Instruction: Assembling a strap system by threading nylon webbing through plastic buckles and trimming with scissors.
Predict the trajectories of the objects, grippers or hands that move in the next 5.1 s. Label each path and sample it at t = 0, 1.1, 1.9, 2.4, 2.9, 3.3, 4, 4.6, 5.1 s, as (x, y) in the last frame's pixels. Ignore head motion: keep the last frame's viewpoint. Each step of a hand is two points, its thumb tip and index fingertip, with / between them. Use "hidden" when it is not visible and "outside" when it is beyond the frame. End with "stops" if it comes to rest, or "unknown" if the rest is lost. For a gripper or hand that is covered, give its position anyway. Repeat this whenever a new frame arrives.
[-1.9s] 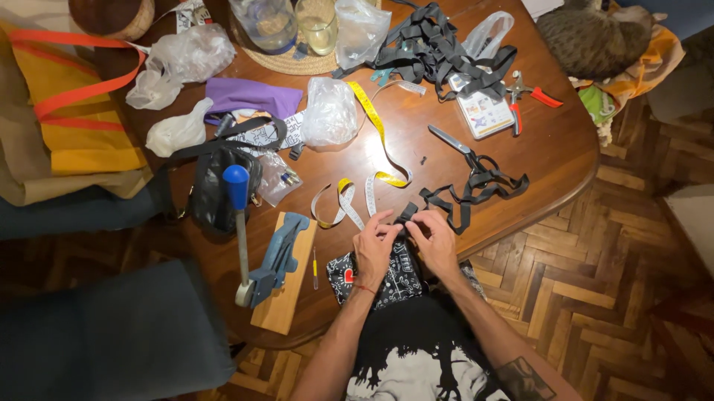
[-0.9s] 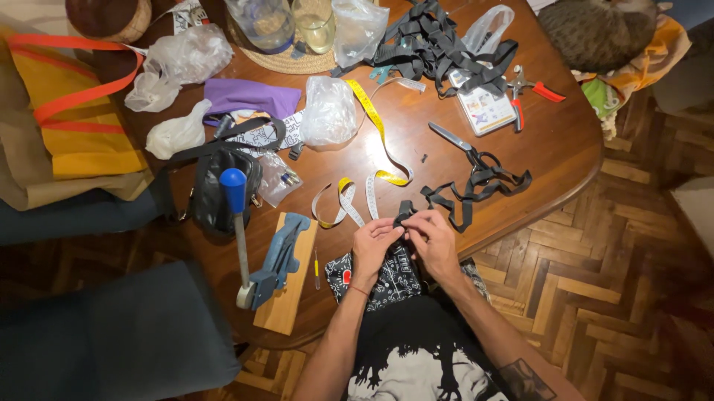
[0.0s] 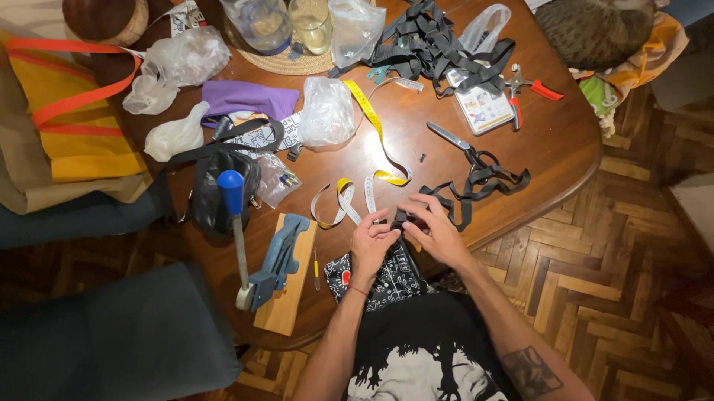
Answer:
black plastic buckle: (399, 221) (420, 219) (421, 220) (420, 221) (423, 223) (422, 221) (417, 228) (418, 225) (415, 218)
left hand: (401, 234)/(389, 211) (422, 232)/(417, 209) (416, 223)/(414, 214) (423, 230)/(418, 211) (423, 233)/(419, 215) (424, 232)/(416, 219) (425, 231)/(411, 226) (424, 226)/(413, 220) (423, 223)/(411, 214)
right hand: (403, 223)/(399, 202) (421, 228)/(416, 206) (422, 231)/(416, 212) (425, 227)/(417, 209) (431, 221)/(423, 211) (431, 222)/(427, 205) (421, 227)/(426, 229) (422, 222)/(427, 223) (426, 220)/(428, 211)

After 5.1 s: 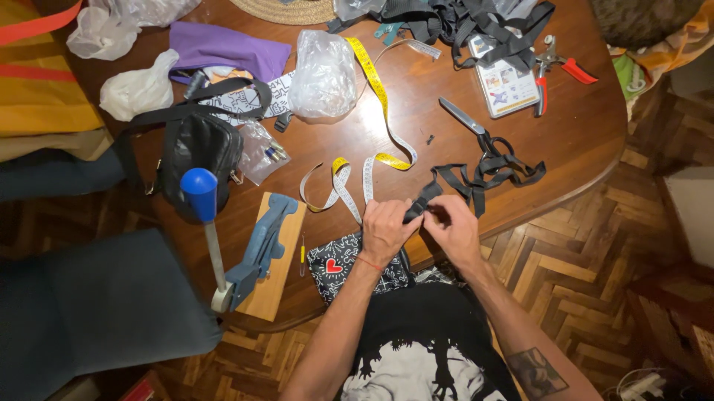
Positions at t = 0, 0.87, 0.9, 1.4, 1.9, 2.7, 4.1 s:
left hand: (424, 215)/(412, 203) (415, 209)/(415, 188) (415, 209)/(415, 188) (412, 207)/(408, 189) (422, 219)/(416, 199) (423, 227)/(420, 205) (412, 223)/(411, 210)
right hand: (427, 212)/(430, 202) (422, 206)/(427, 200) (422, 206)/(427, 200) (421, 202)/(419, 190) (426, 205)/(422, 194) (430, 215)/(427, 214) (416, 214)/(420, 214)

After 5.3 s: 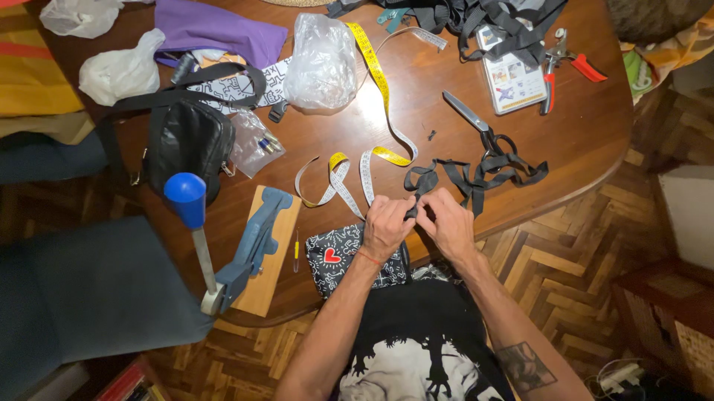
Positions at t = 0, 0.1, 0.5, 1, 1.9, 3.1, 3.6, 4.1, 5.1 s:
black plastic buckle: (413, 212) (413, 213) (419, 207) (421, 202) (416, 197) (408, 187) (416, 188) stops
black-and-white patterned pouch with red heart: (357, 258) (357, 258) (357, 258) (357, 258) (374, 259) (378, 255) (380, 255) (380, 257) (391, 258)
left hand: (417, 212)/(414, 200) (417, 213)/(414, 201) (421, 212)/(417, 201) (422, 212)/(417, 199) (412, 205)/(418, 189) (405, 194)/(406, 183) (405, 204)/(402, 174) (421, 211)/(408, 200) (413, 200)/(411, 201)
right hand: (417, 205)/(421, 207) (417, 206)/(422, 208) (427, 208)/(429, 209) (428, 207)/(429, 197) (426, 198)/(428, 195) (405, 193)/(409, 188) (414, 195)/(414, 186) (417, 199)/(418, 192) (423, 192)/(424, 186)

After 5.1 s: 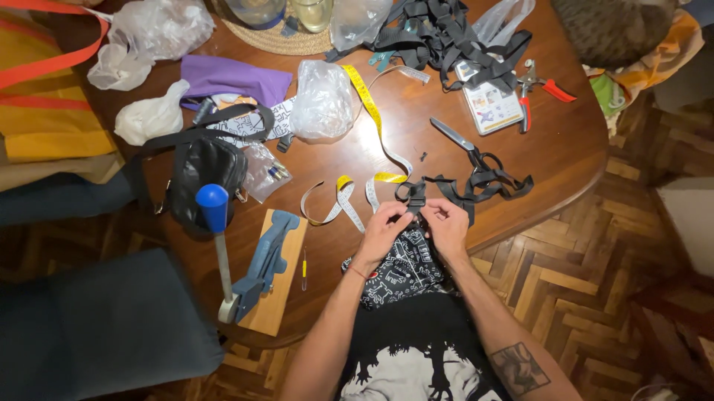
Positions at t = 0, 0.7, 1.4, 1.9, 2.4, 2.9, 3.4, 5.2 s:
black nylon webbing strap: (446, 188) (449, 176) (453, 174) (447, 179) (445, 180) (444, 181) (442, 177) (673, 385)
black plastic buckle: (415, 200) (431, 191) (424, 194) (412, 203) (410, 209) (409, 209) (410, 200) outside
black-and-white patterned pouch with red heart: (396, 271) (402, 271) (403, 270) (404, 271) (403, 269) (404, 270) (402, 269) outside
left hand: (412, 214)/(411, 215) (427, 230)/(417, 216) (437, 204)/(423, 184) (419, 199)/(411, 194) (413, 202)/(405, 201) (415, 204)/(405, 199) (414, 204)/(408, 190) outside
right hand: (422, 207)/(423, 202) (438, 199)/(439, 191) (431, 203)/(433, 193) (417, 206)/(415, 201) (410, 213)/(412, 206) (411, 212)/(411, 204) (413, 211)/(417, 204) unknown

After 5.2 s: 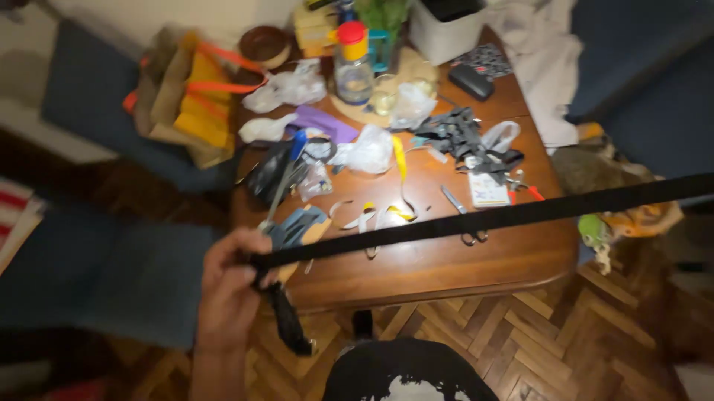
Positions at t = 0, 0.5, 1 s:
black nylon webbing strap: (480, 221) (493, 245) (507, 232)
black plastic buckle: (261, 265) (339, 251) (376, 222)
black-and-white patterned pouch with red heart: (290, 323) (365, 294) (399, 287)
left hand: (254, 272)/(264, 249) (342, 260)/(338, 241) (375, 236)/(368, 223)

